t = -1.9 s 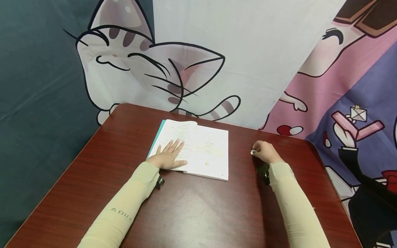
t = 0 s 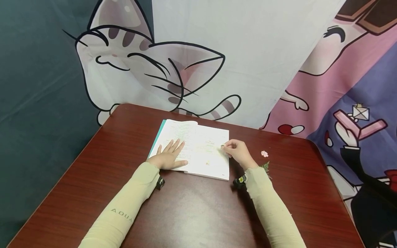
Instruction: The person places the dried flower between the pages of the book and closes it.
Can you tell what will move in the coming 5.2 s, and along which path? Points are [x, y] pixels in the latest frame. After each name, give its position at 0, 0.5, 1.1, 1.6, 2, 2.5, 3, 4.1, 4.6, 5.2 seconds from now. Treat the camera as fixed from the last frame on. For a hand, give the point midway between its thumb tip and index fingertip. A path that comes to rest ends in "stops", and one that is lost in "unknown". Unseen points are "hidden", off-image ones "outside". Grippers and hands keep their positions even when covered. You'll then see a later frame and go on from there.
white dried flower: [222, 147] [210, 146] [200, 145] stops
right hand: [223, 148] [211, 147] [201, 146] [199, 146] [199, 146] [201, 142] [210, 143] [228, 151] [227, 151] [229, 148]

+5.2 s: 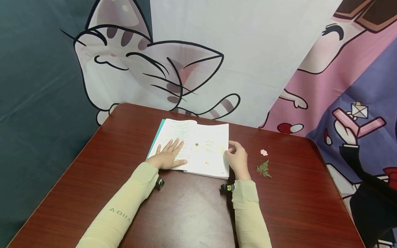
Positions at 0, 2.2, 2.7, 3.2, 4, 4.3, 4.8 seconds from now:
right hand: [228, 147] [190, 142] [189, 142] [189, 143] [189, 143] [190, 143] [194, 143]

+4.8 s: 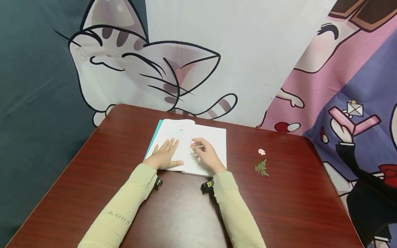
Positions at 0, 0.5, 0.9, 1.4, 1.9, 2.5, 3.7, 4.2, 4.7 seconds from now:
pink dried flower: [262, 152] [262, 152] [262, 152] [261, 152] [260, 152] [261, 152] [252, 148] [240, 145] [225, 144]
right hand: [192, 144] [215, 138] [238, 137] [257, 144] [262, 149] [262, 152] [253, 149] [240, 146] [226, 145]

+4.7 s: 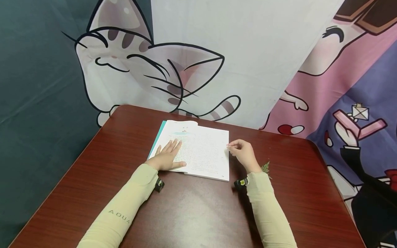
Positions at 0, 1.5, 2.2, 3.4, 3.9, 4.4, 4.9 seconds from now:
pink dried flower: [228, 145] [197, 144] stops
right hand: [229, 147] [197, 145] [198, 145] [224, 145] [228, 150] stops

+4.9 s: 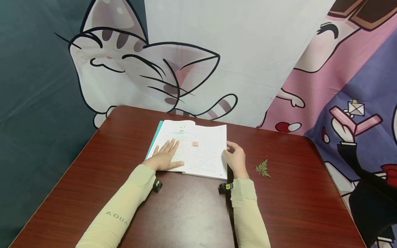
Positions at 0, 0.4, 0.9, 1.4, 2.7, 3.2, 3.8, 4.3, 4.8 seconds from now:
right hand: [226, 146] [226, 143] [218, 138] [198, 145] [188, 145] [188, 145] [188, 145] [190, 146] [195, 147]

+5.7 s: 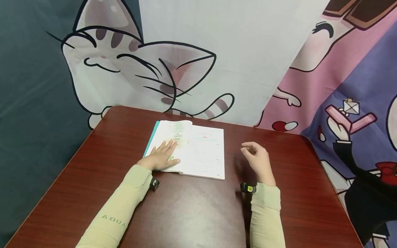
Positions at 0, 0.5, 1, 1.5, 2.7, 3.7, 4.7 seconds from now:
green fern leaf: [259, 167] [259, 167] [259, 166] [258, 165] [253, 157] [236, 147] [205, 146]
right hand: [242, 147] [259, 155] [263, 170] [262, 173] [257, 161] [238, 150] [207, 149]

